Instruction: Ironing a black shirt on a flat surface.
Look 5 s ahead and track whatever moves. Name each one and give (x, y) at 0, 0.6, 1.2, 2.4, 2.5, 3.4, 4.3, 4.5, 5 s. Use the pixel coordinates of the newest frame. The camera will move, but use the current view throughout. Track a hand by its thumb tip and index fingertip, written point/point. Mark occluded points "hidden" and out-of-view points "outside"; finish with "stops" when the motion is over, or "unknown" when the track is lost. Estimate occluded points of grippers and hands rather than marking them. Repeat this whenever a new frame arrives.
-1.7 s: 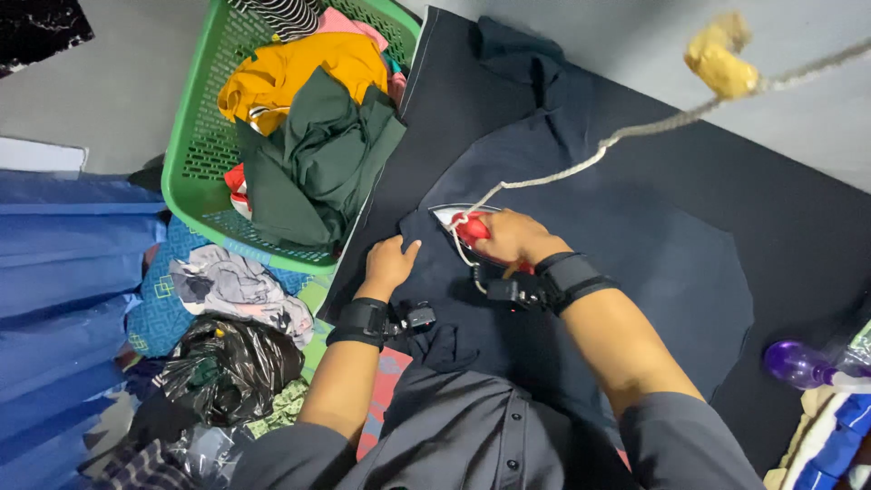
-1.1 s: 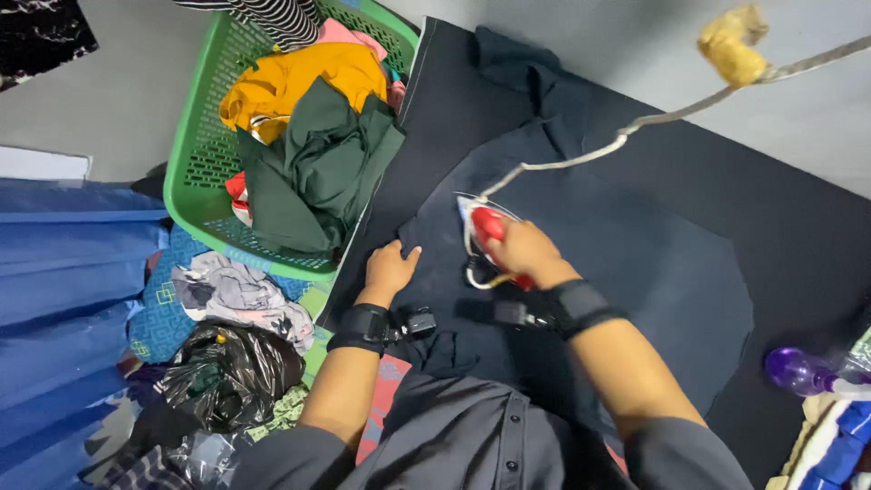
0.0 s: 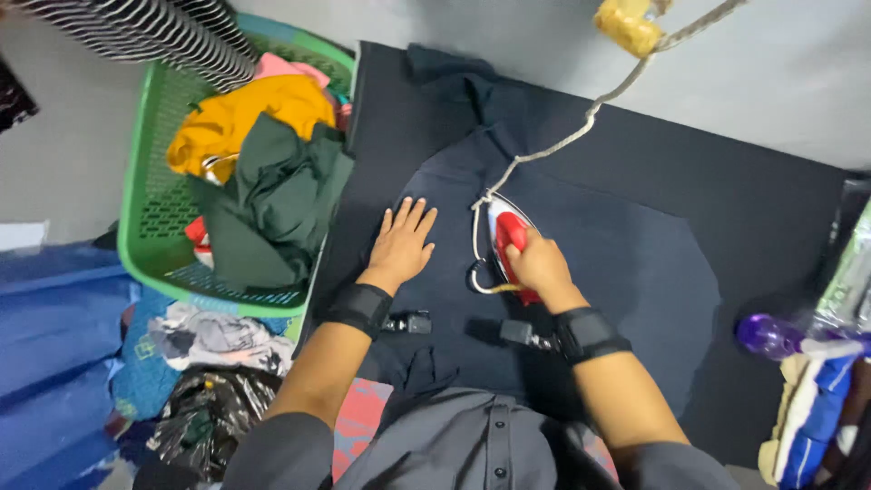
red clothes iron: (512, 240) (548, 228) (605, 269) (662, 355) (649, 351) (510, 307) (451, 285) (457, 287) (413, 257)
left hand: (429, 245)/(429, 206) (462, 255)/(439, 187) (493, 273)/(515, 212) (467, 317)/(453, 249) (462, 324)/(448, 257) (361, 281)/(333, 272) (370, 289)/(354, 289) (385, 300)/(364, 304) (384, 299)/(365, 302)
right hand: (510, 248)/(525, 235) (548, 210)/(546, 212) (617, 259)/(619, 263) (668, 361)/(664, 349) (651, 360)/(648, 340) (519, 330)/(518, 326) (457, 301)/(444, 280) (465, 308)/(470, 300) (409, 262)/(417, 245)

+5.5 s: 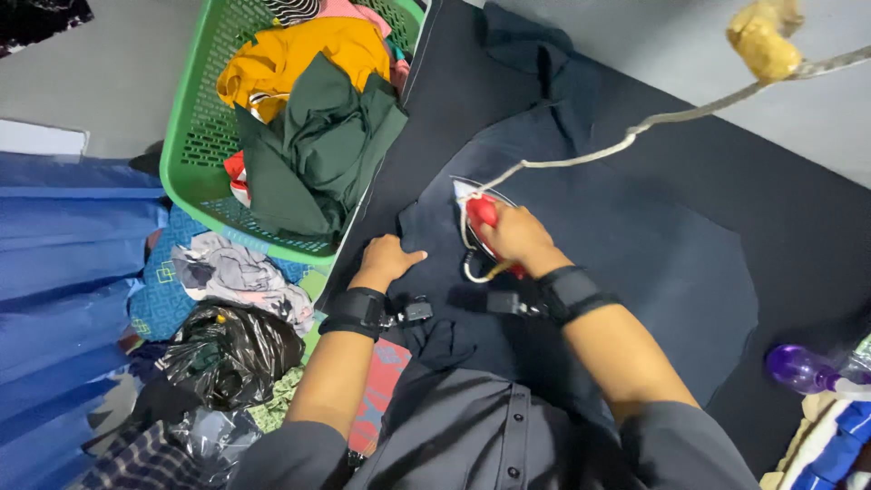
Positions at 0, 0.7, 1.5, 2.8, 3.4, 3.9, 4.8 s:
red clothes iron: (486, 219) (504, 208) (554, 219) (718, 311) (720, 358) (623, 304) (511, 256)
left hand: (424, 258)/(398, 250) (427, 254)/(400, 246) (449, 224)/(430, 185) (558, 273)/(582, 206) (528, 291)/(526, 222) (472, 312)/(465, 238) (401, 241)/(386, 235)
right hand: (483, 227)/(491, 205) (501, 209)/(513, 197) (551, 221)/(565, 209) (734, 309)/(728, 307) (732, 361)/(722, 360) (629, 321)/(624, 314) (515, 275)/(513, 259)

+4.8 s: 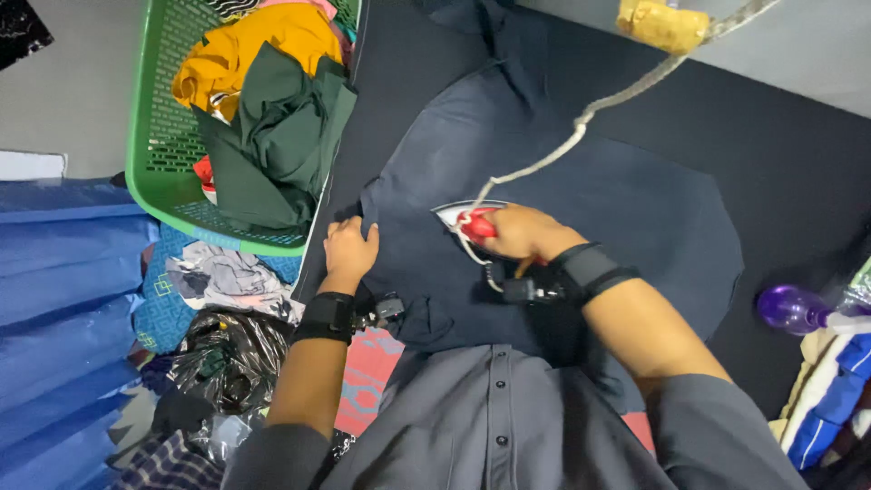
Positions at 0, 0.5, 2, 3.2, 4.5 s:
red clothes iron: (482, 227) (419, 191) (666, 255) (696, 236) outside
left hand: (375, 227)/(359, 223) (373, 228)/(357, 223) (468, 254)/(456, 186) (494, 279)/(505, 200) (573, 227)/(573, 153)
right hand: (487, 246)/(485, 231) (421, 200)/(422, 185) (678, 251)/(677, 251) (700, 232)/(706, 231) (825, 175)/(857, 168)

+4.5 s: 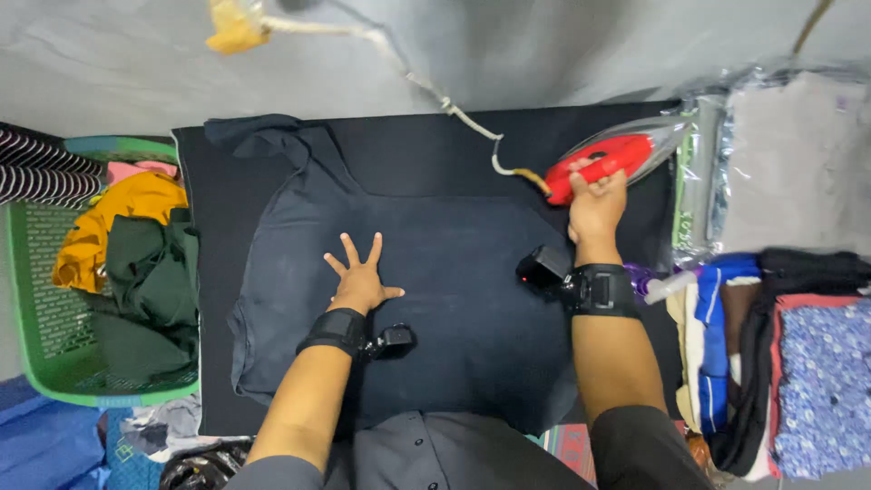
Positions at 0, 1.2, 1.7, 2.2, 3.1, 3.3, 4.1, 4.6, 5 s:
black long-sleeved shirt: (415, 286) (417, 299) (411, 290) (392, 271) (418, 237) (421, 236) (404, 239) (397, 240) (395, 241)
left hand: (404, 297)/(379, 235) (292, 254)/(250, 223) (268, 252)/(264, 252) (181, 204)/(176, 194) (295, 300)/(288, 306) (289, 300)/(288, 310) (257, 316)/(255, 327) (287, 350)/(279, 346) (277, 365)/(272, 366)
right hand: (573, 176)/(592, 161) (514, 225)/(522, 194) (514, 229)/(520, 224) (537, 178)/(544, 173) (517, 312)/(557, 305) (519, 322)/(539, 319) (521, 340)/(525, 340) (512, 331)/(529, 327) (535, 327)/(545, 327)

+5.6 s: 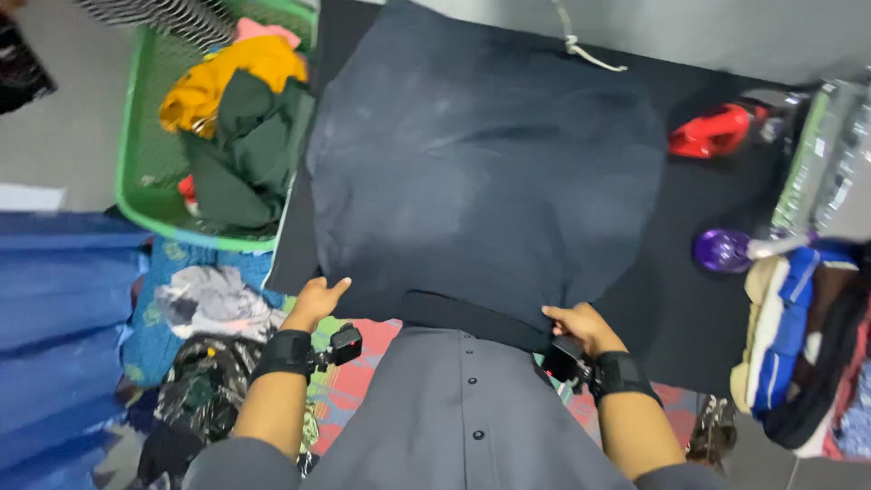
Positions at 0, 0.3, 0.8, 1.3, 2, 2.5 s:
left hand: (347, 280)/(331, 289) (343, 299)/(325, 309) (311, 196)/(289, 182) (309, 184)/(296, 181) (468, 216)/(468, 168) (476, 234)/(466, 168)
right hand: (542, 312)/(557, 330) (559, 335)/(571, 350) (624, 319)/(622, 331) (615, 306)/(624, 320) (624, 241)/(637, 243) (584, 237)/(593, 220)

